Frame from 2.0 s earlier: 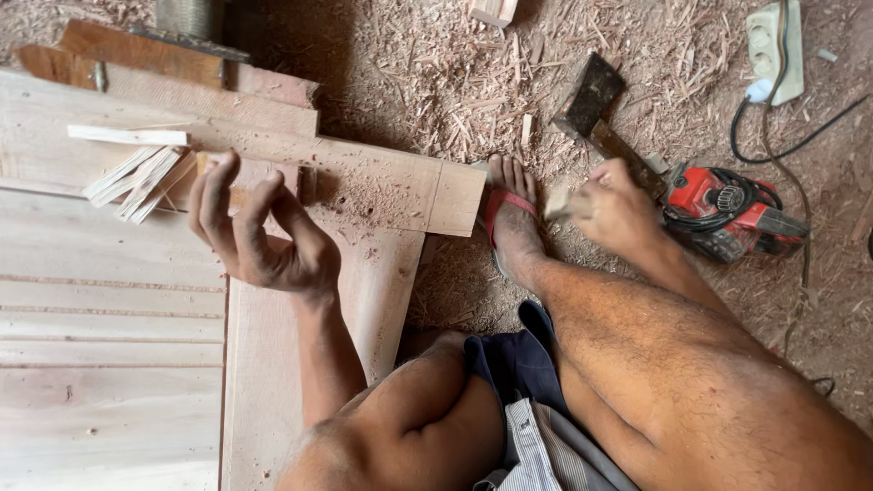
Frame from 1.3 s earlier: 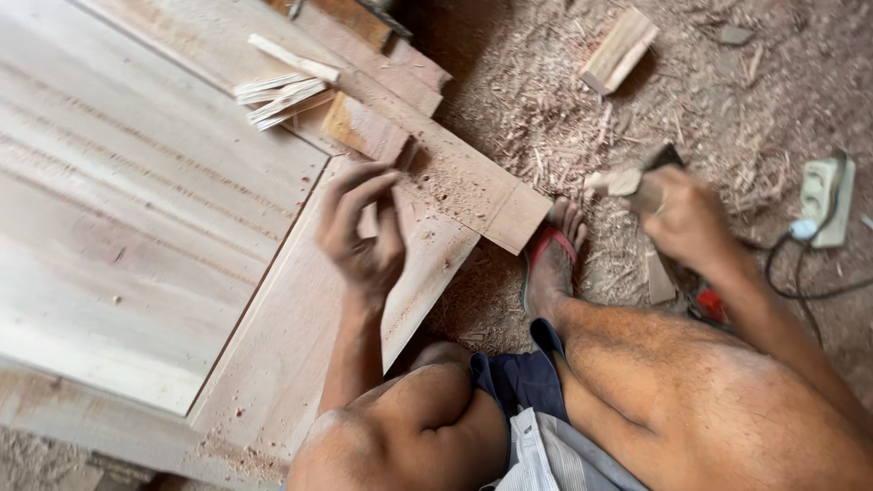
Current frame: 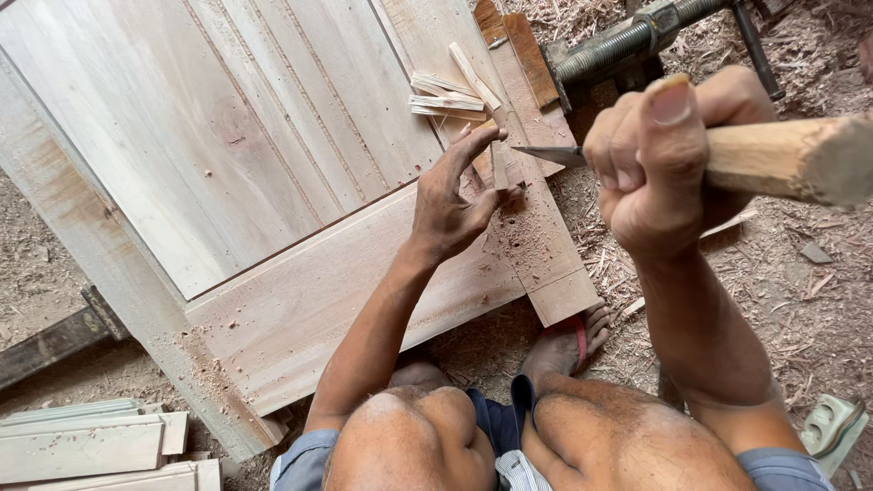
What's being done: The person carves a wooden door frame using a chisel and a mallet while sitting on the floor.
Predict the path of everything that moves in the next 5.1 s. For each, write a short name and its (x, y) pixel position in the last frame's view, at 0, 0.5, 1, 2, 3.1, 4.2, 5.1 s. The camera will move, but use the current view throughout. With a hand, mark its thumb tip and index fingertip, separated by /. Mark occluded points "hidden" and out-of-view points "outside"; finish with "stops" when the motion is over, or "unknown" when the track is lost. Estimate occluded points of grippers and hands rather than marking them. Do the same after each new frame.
wooden-handled chopping blade: (682, 157) (632, 141) (589, 168) (649, 171) (621, 201) (659, 189) (658, 222)
small wood piece split and whittled into a peg: (499, 166) (506, 171) (507, 188) (515, 168) (523, 184) (510, 184) hidden
left hand: (513, 190)/(495, 133) (493, 187)/(508, 136) (520, 199)/(515, 135) (522, 194)/(517, 155) (533, 214)/(525, 165) (511, 191)/(518, 166) (554, 199)/(562, 159)
right hand: (672, 125)/(681, 136) (598, 108)/(609, 134) (570, 168)/(580, 190) (624, 136)/(654, 164) (572, 191)/(577, 210) (638, 164)/(661, 187) (595, 201)/(614, 213)

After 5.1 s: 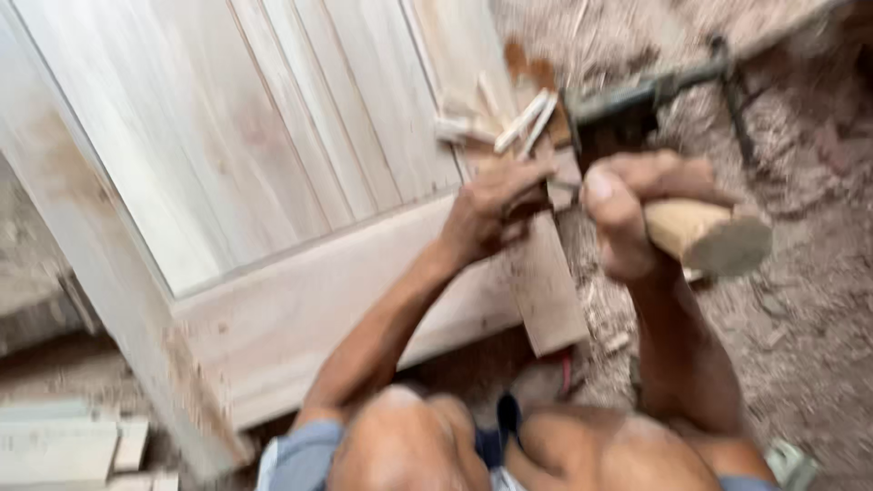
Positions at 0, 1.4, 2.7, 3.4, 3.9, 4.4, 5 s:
wooden-handled chopping blade: (648, 218) (688, 171) (621, 119) (635, 88) (614, 130) (509, 163) (467, 133)
small wood piece split and whittled into a peg: hidden (453, 162) (561, 107) (446, 153) (469, 178) (460, 176) (460, 188)
left hand: (546, 199)/(557, 162) (424, 115)/(441, 97) (543, 121)/(550, 74) (437, 166)/(440, 161) (480, 192)/(464, 182) (486, 204)/(479, 192) (485, 196)/(470, 188)
right hand: (598, 193)/(616, 203) (669, 136)/(674, 167) (593, 111)/(593, 98) (604, 109)/(594, 98) (599, 125)/(602, 138) (521, 163)/(525, 182) (438, 115)/(432, 122)

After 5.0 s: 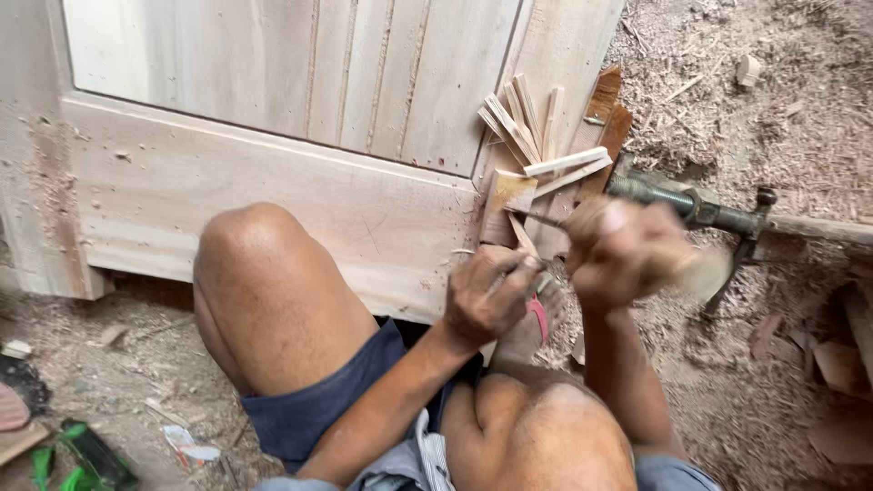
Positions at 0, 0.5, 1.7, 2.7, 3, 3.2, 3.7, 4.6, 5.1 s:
wooden-handled chopping blade: (614, 248) (660, 383) (664, 392) (627, 261) (621, 332) (714, 307) (675, 327) (628, 285) (639, 316)
small wood piece split and whittled into a peg: (522, 236) (524, 238) (527, 233) (533, 243) (542, 262) (534, 254) (531, 238) (554, 250) (546, 254)
small pinkish wood block with yellow end: (507, 206) (507, 206) (507, 206) (507, 206) (552, 201) (548, 192) (530, 215) stops
left hand: (539, 260)/(535, 247) (543, 272)/(530, 262) (540, 271)/(529, 263) (543, 284)/(533, 279) (546, 278)/(534, 275) (540, 289)/(530, 286) (532, 276)/(527, 263) (566, 276)/(570, 268) (560, 274)/(549, 273)
right hand: (598, 199)/(584, 200) (628, 332)/(628, 345) (641, 366)/(646, 364) (610, 227)/(611, 251) (632, 342)/(633, 352) (679, 285)/(698, 296) (666, 323)/(667, 334) (629, 260)/(626, 280) (650, 301)/(641, 317)

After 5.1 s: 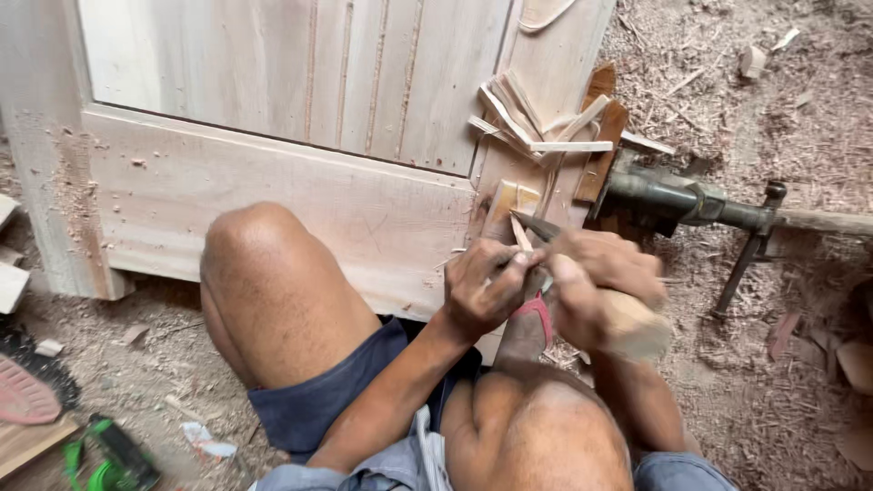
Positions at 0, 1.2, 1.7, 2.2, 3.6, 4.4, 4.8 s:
wooden-handled chopping blade: (584, 276) (633, 275) (699, 221) (684, 246) (718, 281) (703, 280) (708, 307)
thin pale wooden stick: (570, 146) (570, 146) (570, 146) (570, 146) (472, 197) (502, 230) (544, 231)
left hand: (536, 255)/(525, 254) outside unknown
right hand: (592, 260)/(587, 277) (606, 257)/(612, 280) (678, 215)/(693, 232) (664, 229)/(669, 247) (758, 256)/(740, 280) (713, 250)/(701, 264) (736, 288)/(725, 303)

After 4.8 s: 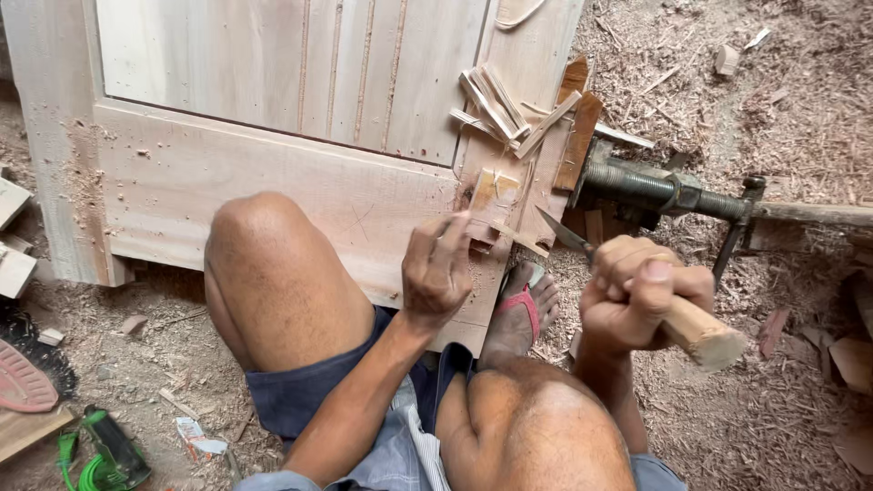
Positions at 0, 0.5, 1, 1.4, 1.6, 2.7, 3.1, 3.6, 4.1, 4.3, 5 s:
wooden-handled chopping blade: (638, 286) (666, 293) (610, 280) (568, 263) (547, 267) (516, 225) (563, 289) (502, 225) (534, 274) (534, 254) (551, 224)
thin pale wooden stick: (510, 233) (496, 223) (490, 208) (473, 205) (472, 208) (471, 219) (467, 214) (467, 217) (465, 213) (471, 220) (470, 225)
left hand: (468, 237)/(468, 211) (469, 243)/(470, 224) (479, 238)/(477, 218) (471, 244)/(473, 217) (473, 241)/(475, 220) (481, 250)/(476, 230) (479, 246)/(474, 237) (482, 235)/(472, 227) (477, 241)/(470, 241) (469, 236)/(471, 231) (483, 245)/(478, 238)
right hand: (659, 266)/(654, 282) (686, 266)/(682, 285) (610, 272)/(617, 278) (563, 262)/(566, 273) (546, 267)/(545, 278) (512, 213)/(516, 225) (537, 278)/(536, 299) (504, 185)/(510, 204) (513, 244)/(514, 260) (517, 247)/(516, 260) (530, 200)/(538, 217)

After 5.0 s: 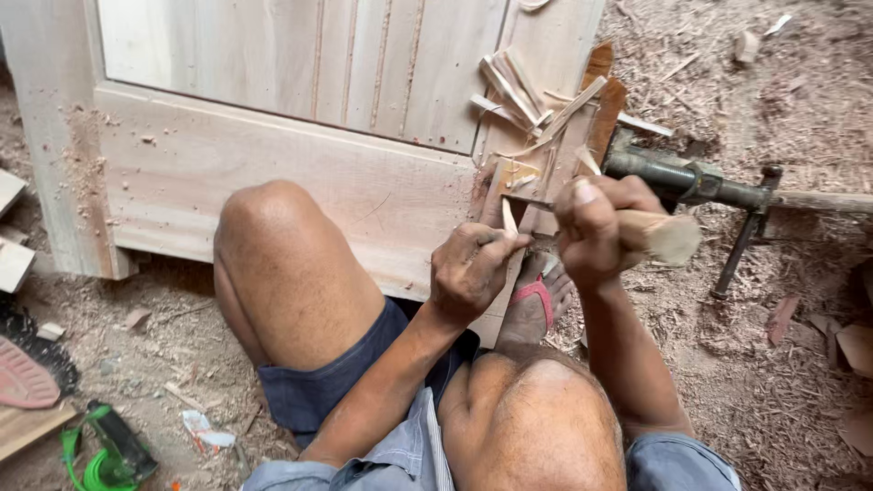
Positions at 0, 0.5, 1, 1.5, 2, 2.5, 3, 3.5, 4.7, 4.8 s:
wooden-handled chopping blade: (600, 221) (576, 266) (587, 249) (562, 257) (600, 147) outside outside outside (794, 161) (807, 226)
thin pale wooden stick: (509, 220) (502, 197) (501, 201) (505, 184) (439, 138) outside hidden hidden hidden hidden
left hand: (520, 240)/(517, 233) (509, 238)/(508, 228) (513, 231)/(503, 226) (510, 214)/(514, 198) (457, 142)/(441, 136) outside outside unknown
right hand: (579, 195)/(586, 213) (542, 240)/(548, 256) (567, 224)/(574, 234) (539, 238)/(545, 256) (576, 117)/(586, 131) outside outside outside (789, 90)/(776, 124) (790, 155)/(781, 182)

